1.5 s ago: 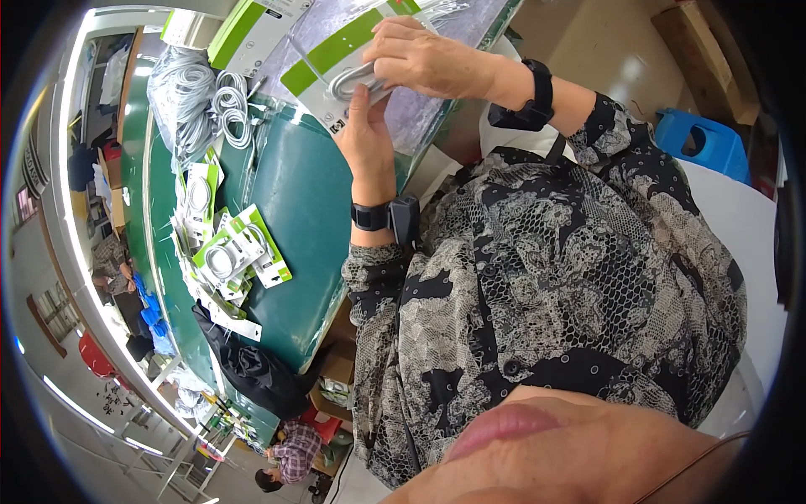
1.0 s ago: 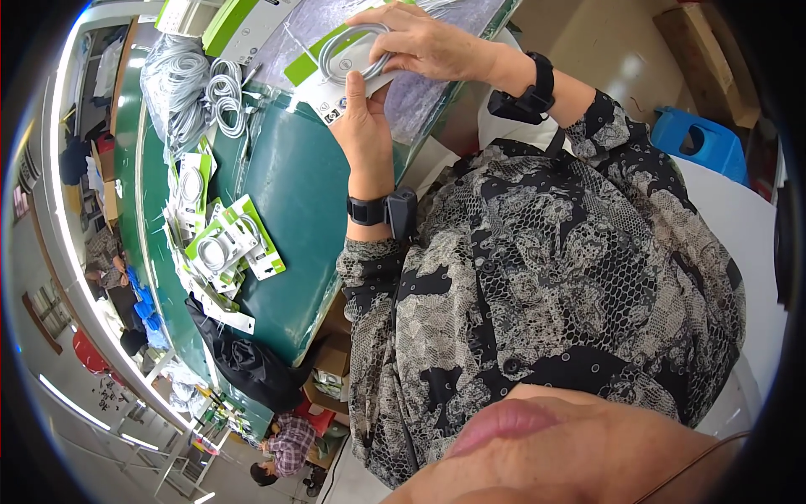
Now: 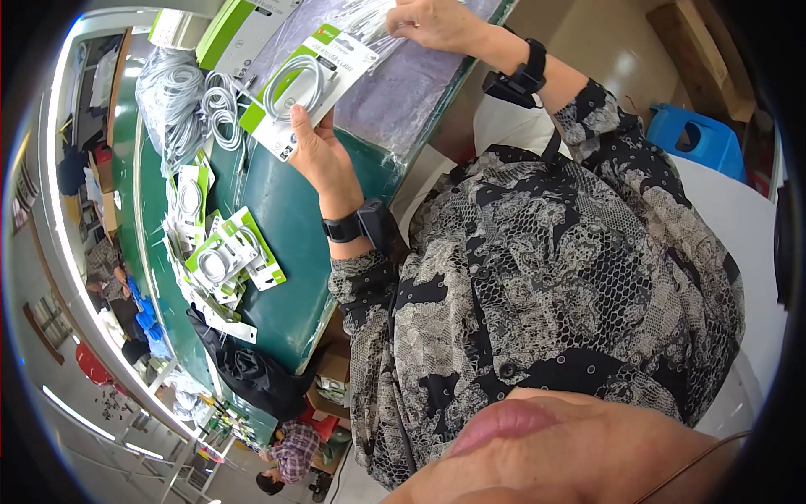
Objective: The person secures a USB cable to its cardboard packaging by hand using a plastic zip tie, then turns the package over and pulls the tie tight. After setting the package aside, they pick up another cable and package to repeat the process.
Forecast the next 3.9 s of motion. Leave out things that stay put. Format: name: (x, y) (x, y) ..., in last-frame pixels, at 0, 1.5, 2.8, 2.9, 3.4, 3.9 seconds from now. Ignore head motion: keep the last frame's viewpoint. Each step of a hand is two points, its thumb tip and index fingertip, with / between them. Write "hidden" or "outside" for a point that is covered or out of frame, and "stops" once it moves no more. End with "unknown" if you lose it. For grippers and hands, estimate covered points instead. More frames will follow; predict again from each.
green and white cardboard packaging card: (306, 91) (304, 54) (273, 59) (274, 59) (380, 50) (380, 46)
coiled white USB cable: (296, 88) (291, 55) hidden hidden (345, 54) (357, 50)
white plastic zip tie: hidden (359, 84) (348, 83) (347, 83) (366, 94) (408, 104)
left hand: (295, 109)/(280, 98) (297, 90)/(307, 75) (286, 96)/(289, 83) (287, 97)/(290, 81) (343, 83)/(358, 61) (361, 78)/(365, 63)
right hand: (401, 32)/(400, 28) (410, 77)/(404, 67) unknown

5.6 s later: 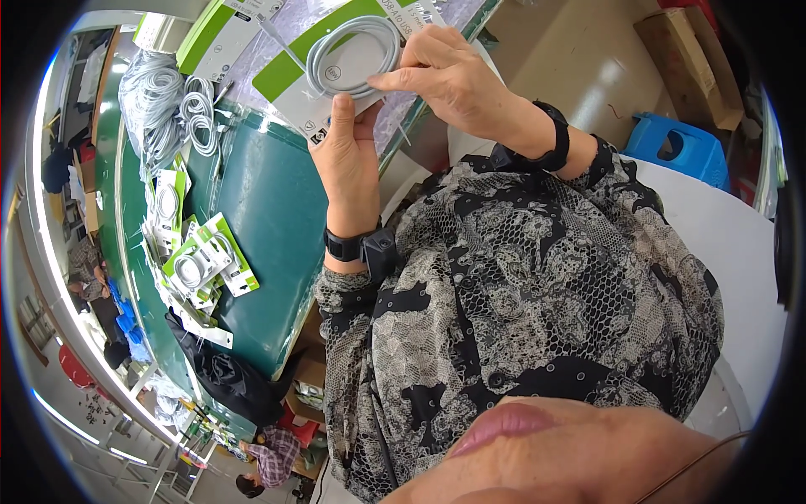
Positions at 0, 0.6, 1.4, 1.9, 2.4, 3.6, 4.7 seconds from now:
green and white cardboard packaging card: (346, 66) (346, 74) (399, 88) (399, 93) (403, 94) (335, 58) (323, 68)
coiled white USB cable: (353, 57) (369, 63) (465, 147) (453, 84) (458, 87) (343, 55) (347, 62)
white plastic zip tie: (402, 130) hidden hidden hidden hidden (366, 66) (364, 72)
left hand: (340, 97)/(327, 78) (358, 106)/(334, 93) (380, 121)/(365, 95) (384, 130)/(362, 101) (384, 133)/(366, 103) (335, 92)/(324, 73) (340, 94)/(327, 79)
right hand: (408, 85)/(378, 79) (389, 96)/(384, 81) (413, 92)/(398, 92) (407, 104)/(400, 98) (408, 110)/(403, 103) (381, 66)/(372, 55) (394, 81)/(381, 67)

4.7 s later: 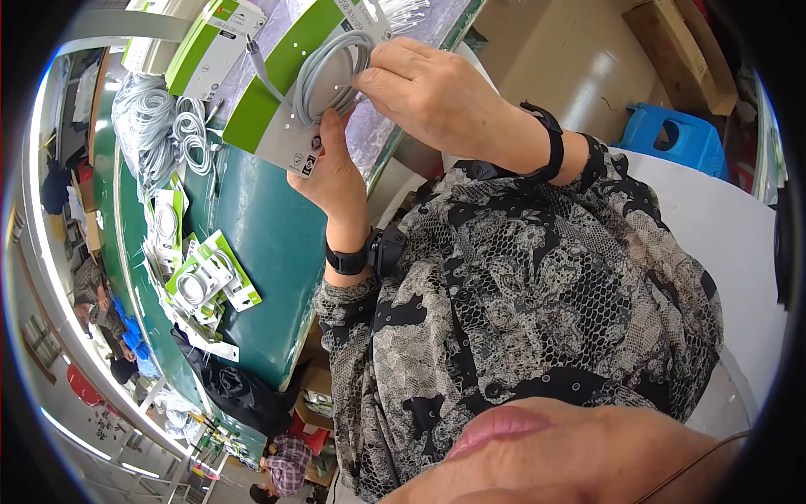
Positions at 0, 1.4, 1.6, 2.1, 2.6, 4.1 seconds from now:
green and white cardboard packaging card: (309, 86) (309, 84) (311, 84) (297, 81) (348, 83) (346, 80)
coiled white USB cable: (332, 78) (330, 79) (333, 78) (304, 79) (337, 88) (335, 84)
white plastic zip tie: (349, 88) (349, 91) (349, 90) (341, 96) (368, 117) hidden
left hand: (327, 112)/(314, 96) (325, 113)/(311, 96) (328, 113)/(313, 96) (311, 114)/(301, 95) (328, 132)/(315, 107) (347, 127)/(363, 111)
right hand: (380, 95)/(366, 83) (379, 97)/(371, 89) (377, 96)/(367, 86) (368, 83)/(363, 70) (370, 118)/(352, 91) (396, 122)/(403, 119)

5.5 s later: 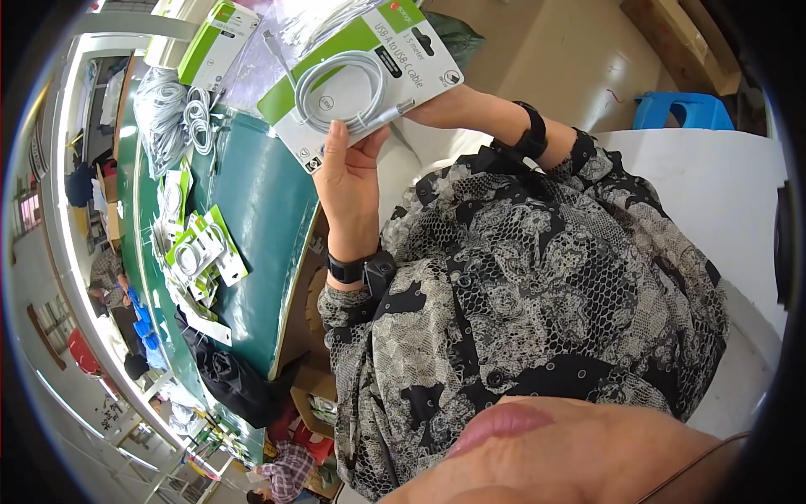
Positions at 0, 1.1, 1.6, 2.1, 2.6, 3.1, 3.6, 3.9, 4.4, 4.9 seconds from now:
green and white cardboard packaging card: (359, 83) (351, 98) (363, 114) (379, 125) (341, 110) (360, 112) (357, 112) (353, 121) (368, 121) (410, 204)
coiled white USB cable: (340, 92) (351, 104) (370, 119) (384, 138) (350, 115) (361, 113) (365, 116) (364, 130) (369, 116) (423, 205)
left hand: (334, 124)/(341, 105) (305, 135)/(327, 116) (331, 130)/(354, 111) (332, 127)/(362, 111) (322, 128)/(341, 112) (331, 132)/(358, 117) (325, 129)/(359, 115) (313, 141)/(345, 120) (365, 160)/(354, 154) (440, 247)/(425, 251)
right hand: (380, 99)/(367, 87) (371, 72)/(363, 81) (359, 95)/(346, 84) (375, 118)/(361, 117) (379, 128)/(374, 115) (374, 145)/(365, 136) (383, 141)/(370, 135) (391, 160)/(379, 154) (386, 139)/(382, 131) (461, 236)/(452, 230)

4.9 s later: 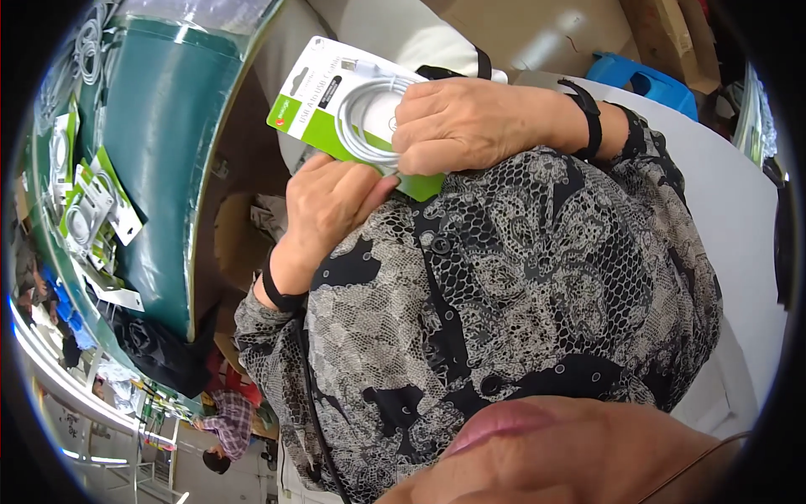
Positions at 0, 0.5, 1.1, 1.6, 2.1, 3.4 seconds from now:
green and white cardboard packaging card: (359, 120) (354, 125) (316, 33) (348, 50) (314, 26) (294, 27)
coiled white USB cable: (375, 122) (371, 126) (322, 24) (367, 51) (336, 15) (307, 21)
left hand: (392, 180)/(371, 184) (365, 187)/(348, 187) (308, 71)/(312, 51) (327, 68)/(329, 45) (307, 54)/(307, 32) (278, 55)/(256, 35)
right hand: (426, 168)/(417, 159) (429, 165)/(416, 158) (360, 75)/(348, 58) (382, 74)/(333, 55) (364, 58)/(349, 33) (360, 1)/outside

